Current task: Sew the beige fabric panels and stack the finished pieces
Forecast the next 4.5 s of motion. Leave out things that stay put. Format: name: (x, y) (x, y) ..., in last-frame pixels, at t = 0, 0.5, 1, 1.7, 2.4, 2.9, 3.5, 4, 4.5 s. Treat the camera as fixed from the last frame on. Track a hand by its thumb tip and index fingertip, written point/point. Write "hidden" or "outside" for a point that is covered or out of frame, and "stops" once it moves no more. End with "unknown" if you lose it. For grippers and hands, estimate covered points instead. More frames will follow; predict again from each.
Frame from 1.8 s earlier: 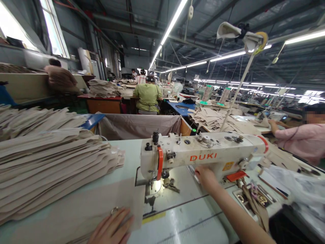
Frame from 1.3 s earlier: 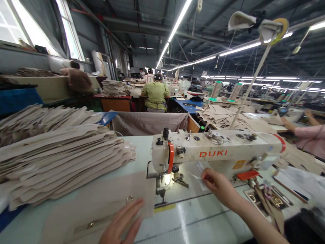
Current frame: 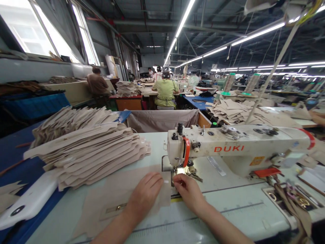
beige zippered fabric panel: (122, 200) (123, 200) (125, 198) (125, 199) (130, 200) (136, 192) (136, 191) (136, 188) (128, 198)
white label strip: (166, 180) (167, 185) (168, 182) (168, 183) (153, 183) (157, 176) (157, 175) (157, 172) (151, 180)
left hand: (159, 185)/(165, 184) (159, 188)/(167, 190) (161, 186)/(168, 186) (161, 187)/(168, 186) (168, 189)/(174, 185) (173, 181)/(178, 177) (173, 183)/(177, 177) (170, 179)/(177, 175) (166, 187)/(172, 180)
right hand: (173, 186)/(171, 185) (169, 217)/(164, 204) (170, 218)/(165, 204) (170, 217)/(165, 205) (175, 191)/(175, 190) (179, 181)/(179, 182) (179, 179)/(178, 181) (179, 179)/(178, 182) (181, 182)/(179, 185)

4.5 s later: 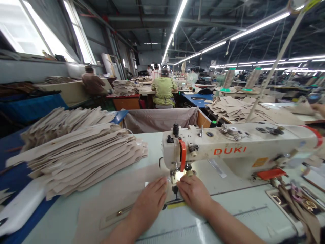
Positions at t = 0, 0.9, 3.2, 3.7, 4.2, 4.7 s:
beige zippered fabric panel: (122, 205) (115, 222) (68, 143) stops
white label strip: (147, 184) (152, 200) hidden hidden hidden hidden
beige zippered fabric panel: hidden outside hidden outside outside (116, 207)
left hand: (164, 191)/(170, 184) (170, 232)/(171, 199) outside unknown
right hand: (179, 186)/(177, 188) (172, 199)/(167, 197) unknown

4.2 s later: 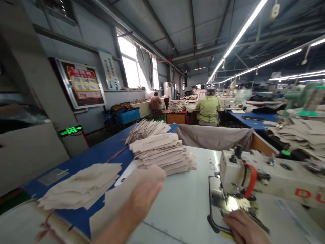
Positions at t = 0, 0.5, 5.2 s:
beige zippered fabric panel: (127, 197) (182, 197) hidden
left hand: (155, 189)/(160, 187) (202, 211)/(203, 204) unknown
right hand: (233, 224)/(223, 221) (251, 228)/(243, 227) unknown

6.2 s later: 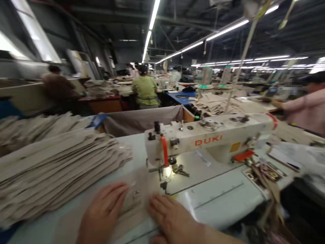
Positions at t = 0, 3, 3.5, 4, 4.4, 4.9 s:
beige zippered fabric panel: (119, 207) hidden hidden (105, 201) (87, 235) (89, 232)

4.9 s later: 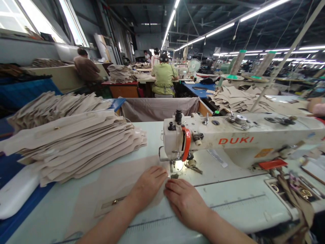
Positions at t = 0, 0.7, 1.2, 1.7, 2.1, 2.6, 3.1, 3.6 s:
beige zippered fabric panel: (118, 195) (120, 196) (122, 199) (129, 186) (130, 181) (130, 181) (130, 183) (133, 179)
left hand: (163, 176)/(168, 179) (163, 180)/(169, 179) (166, 185)/(172, 180) (169, 176)/(174, 172) (168, 174)/(174, 170) (170, 174)/(175, 171) (169, 174)/(175, 170) (169, 169)/(173, 165)
right hand: (168, 199)/(162, 195) (174, 183)/(171, 182) (175, 182)/(174, 181) (177, 172)/(176, 174) stops

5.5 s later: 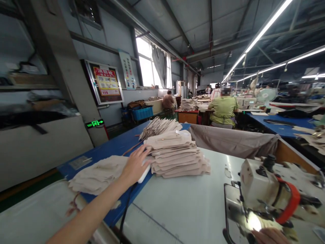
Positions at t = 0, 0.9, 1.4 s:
beige zippered fabric panel: (99, 172) (99, 145) (175, 203)
left hand: (147, 160)/(149, 150) (99, 144)/(106, 145) (219, 231)/(219, 225)

